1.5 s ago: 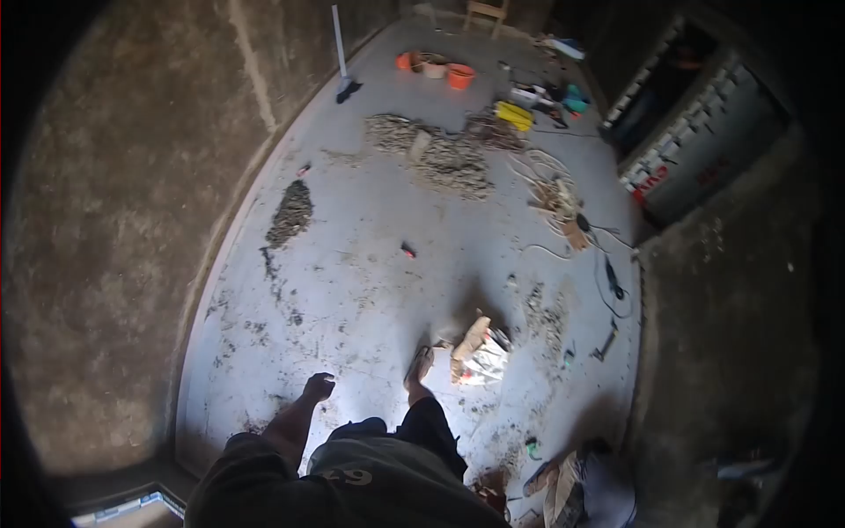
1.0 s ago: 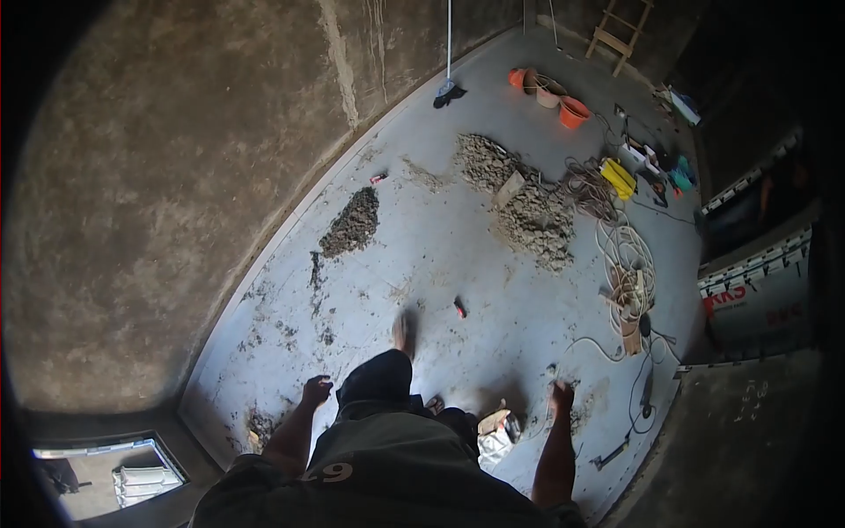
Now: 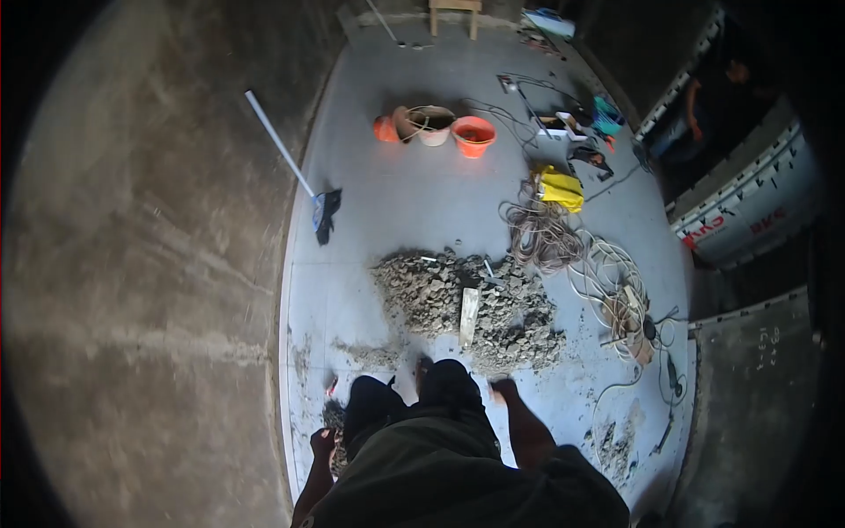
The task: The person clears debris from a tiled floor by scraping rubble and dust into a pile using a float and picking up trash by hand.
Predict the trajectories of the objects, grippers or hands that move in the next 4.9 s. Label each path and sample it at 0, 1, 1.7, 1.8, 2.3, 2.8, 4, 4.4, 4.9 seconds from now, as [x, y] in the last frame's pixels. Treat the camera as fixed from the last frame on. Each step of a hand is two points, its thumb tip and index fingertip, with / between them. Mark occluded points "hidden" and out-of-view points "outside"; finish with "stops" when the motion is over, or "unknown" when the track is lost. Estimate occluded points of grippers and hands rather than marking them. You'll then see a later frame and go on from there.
rectangular plastering float: [469, 315] [469, 315] [469, 315] [469, 315] [469, 316] [490, 260] [505, 233] [506, 238] [516, 314]
pile of grey cement rubble: [469, 306] [469, 306] [469, 306] [469, 306] [469, 306] [469, 306] [469, 306] [469, 306] [490, 321]
left hand: [334, 427]/[335, 432] [344, 133]/[347, 135] [486, 142]/[489, 143] [499, 164]/[503, 166] [513, 240]/[524, 245] [525, 223]/[529, 221] stops
right hand: [487, 383]/[490, 386] [368, 321]/[366, 323] [457, 235]/[455, 238] [451, 251]/[448, 254] [475, 300]/[472, 302] [475, 243]/[481, 252] [503, 236]/[504, 240] [507, 240]/[505, 245] [515, 302]/[512, 307]

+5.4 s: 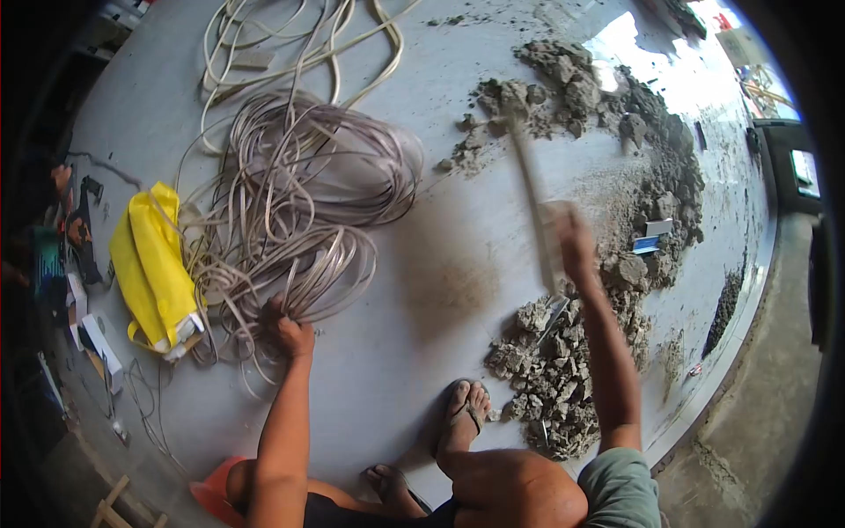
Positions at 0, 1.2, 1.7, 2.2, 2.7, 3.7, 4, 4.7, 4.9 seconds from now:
rectangular plastering float: [539, 211] [462, 388] [480, 440] [469, 408] [571, 303] [555, 497] [544, 484] [643, 356] [683, 293]
coiled grey-brown cable: [310, 211] [306, 209] [293, 199] [287, 205] [288, 208] [273, 197] [287, 196] [281, 206] [292, 200]
pile of grey cement rubble: [621, 238] [621, 238] [621, 238] [621, 238] [616, 307] [584, 349] [584, 349] [634, 293] [674, 240]
left hand: [298, 300]/[286, 296] [298, 301]/[280, 291] [292, 290]/[277, 287] [285, 291]/[270, 288] [287, 298]/[275, 300] [282, 277]/[265, 278] [285, 281]/[270, 282] [286, 295]/[269, 290] [306, 302]/[278, 277]
right hand: [563, 214]/[550, 208] [476, 396]/[486, 381] [482, 436]/[495, 422] [471, 405]/[486, 393] [583, 305]/[591, 302] [553, 503]/[548, 491] [539, 488]/[530, 481] [645, 367]/[630, 355] [690, 301]/[677, 289]

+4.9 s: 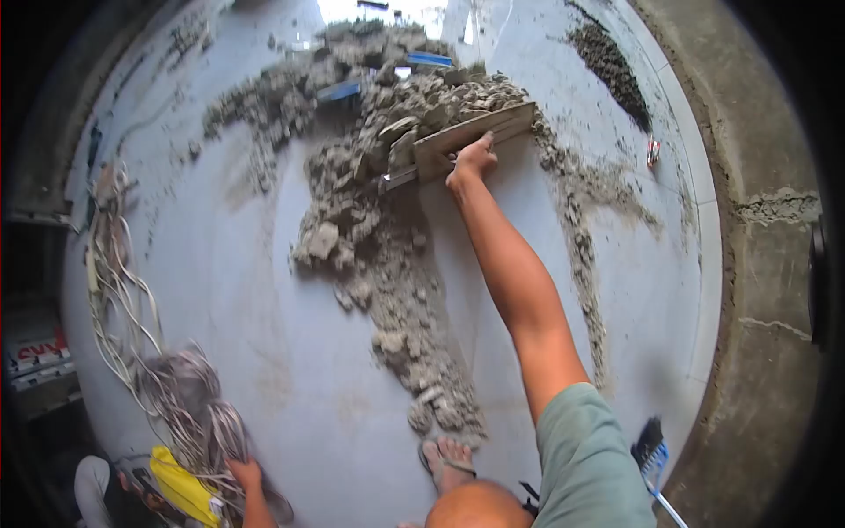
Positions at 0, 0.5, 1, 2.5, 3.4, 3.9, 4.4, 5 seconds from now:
rectangular plastering float: [473, 140] [507, 236] [542, 450] [375, 226] [361, 6] [321, 301] [278, 144] [299, 165]
pile of grey cement rubble: [389, 125] [352, 134] [352, 134] [352, 134] [314, 77] [293, 85] [293, 51] [342, 26]
left hand: [248, 453]/[224, 451] [235, 313]/[220, 298] [249, 278]/[235, 267] [246, 280]/[231, 263] [241, 281]/[230, 266] [215, 311]/[209, 305] stops
right hand: [495, 131]/[473, 142] [506, 267]/[505, 273] [526, 472]/[534, 470] [375, 246]/[389, 238] [362, 16]/[380, 13] [331, 294]/[343, 284] [275, 135]/[289, 127] [313, 156]/[326, 162]

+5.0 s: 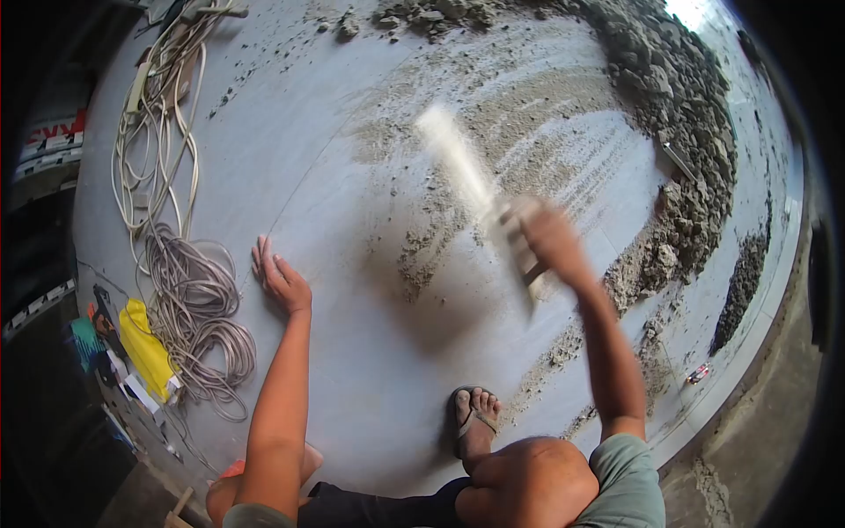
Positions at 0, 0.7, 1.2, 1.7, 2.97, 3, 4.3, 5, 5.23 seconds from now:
rectangular plastering float: [482, 198] [527, 88] [451, 194] [484, 147] [309, 15] [327, 6] outside outside outside
pile of grey cement rubble: [667, 119] [682, 126] [648, 63] [648, 63] [648, 63] [648, 63] [648, 63] [680, 74] [667, 108]
left hand: [277, 258]/[269, 240] [269, 259]/[269, 243] [283, 247]/[267, 234] [325, 190]/[288, 193] [323, 176]/[287, 179] [323, 177]/[287, 180] [410, 1]/[401, 0] [419, 3]/outside [422, 4]/outside
right hand: [508, 213]/[510, 222] [533, 77]/[538, 95] [480, 213]/[480, 192] [526, 153]/[527, 147] [314, 19]/[333, 18] [331, 10]/[350, 11] outside outside outside

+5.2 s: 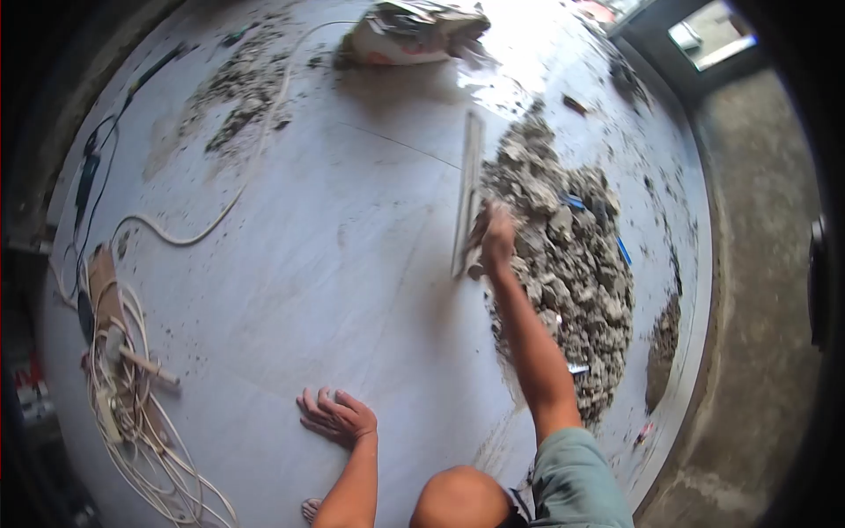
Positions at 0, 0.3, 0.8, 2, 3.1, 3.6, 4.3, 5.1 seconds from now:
rectangular plastering float: [469, 195] [490, 370] outside [558, 374] [618, 281] [519, 429] [537, 260] [555, 195]
pile of grey cement rubble: [568, 264] [568, 264] [568, 264] [548, 277] [517, 259] [517, 259] [562, 160] [546, 147]
left hand: [337, 393]/[324, 390] [342, 393]/[323, 386] [361, 375]/[354, 359] [434, 316]/[424, 298] [449, 318]/[441, 293] [451, 317]/[441, 292] [361, 269]/[354, 242] [370, 266]/[360, 237]
right hand: [493, 205]/[484, 220] [510, 387]/[502, 380] outside [566, 383]/[556, 375] [618, 301]/[611, 300] [513, 444]/[522, 449] [530, 277]/[545, 280] [563, 214]/[562, 219]

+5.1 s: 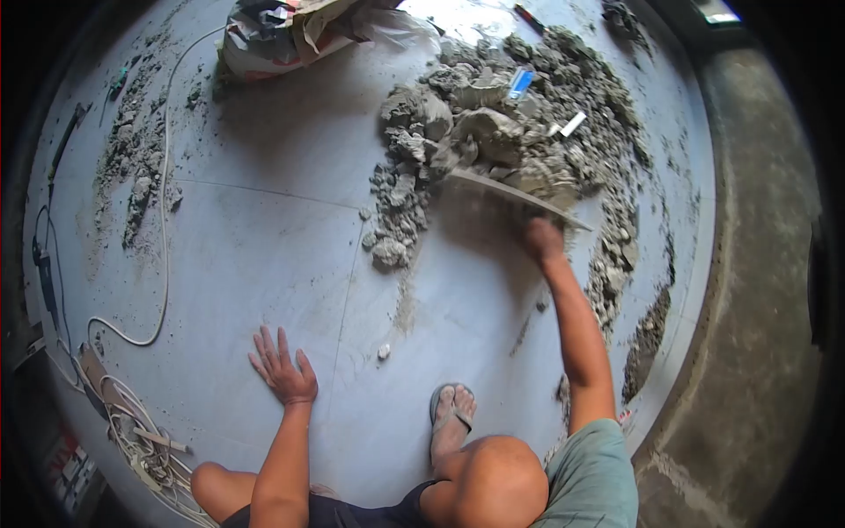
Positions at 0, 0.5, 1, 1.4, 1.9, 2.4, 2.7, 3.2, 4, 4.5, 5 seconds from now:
rectangular plastering float: [520, 202] [532, 77] [414, 374] [389, 187] [507, 60] [584, 409] [534, 476] [590, 370] outside outside [531, 513]
pile of grey cement rubble: [508, 139] [553, 91] [565, 119] [556, 102] [584, 111] [576, 180] [576, 180] [593, 229] [603, 256] stops
left hand: [298, 354]/[280, 329] [291, 349]/[277, 327] [261, 185]/[260, 170] [249, 185]/[251, 170] [261, 183]/[254, 168] [266, 176]/[254, 163] [269, 173]/[256, 161] [260, 172]/[249, 161] [283, 177]/[263, 181] [472, 342]/[468, 334] [556, 410]/[566, 400]
right hand: [528, 229]/[527, 233] [517, 85]/[530, 92] [428, 395]/[430, 390] [378, 215]/[396, 208] [483, 64]/[498, 71] [587, 418]/[588, 417] [543, 477]/[535, 478] [606, 374]/[594, 370] outside outside [530, 515]/[527, 516]

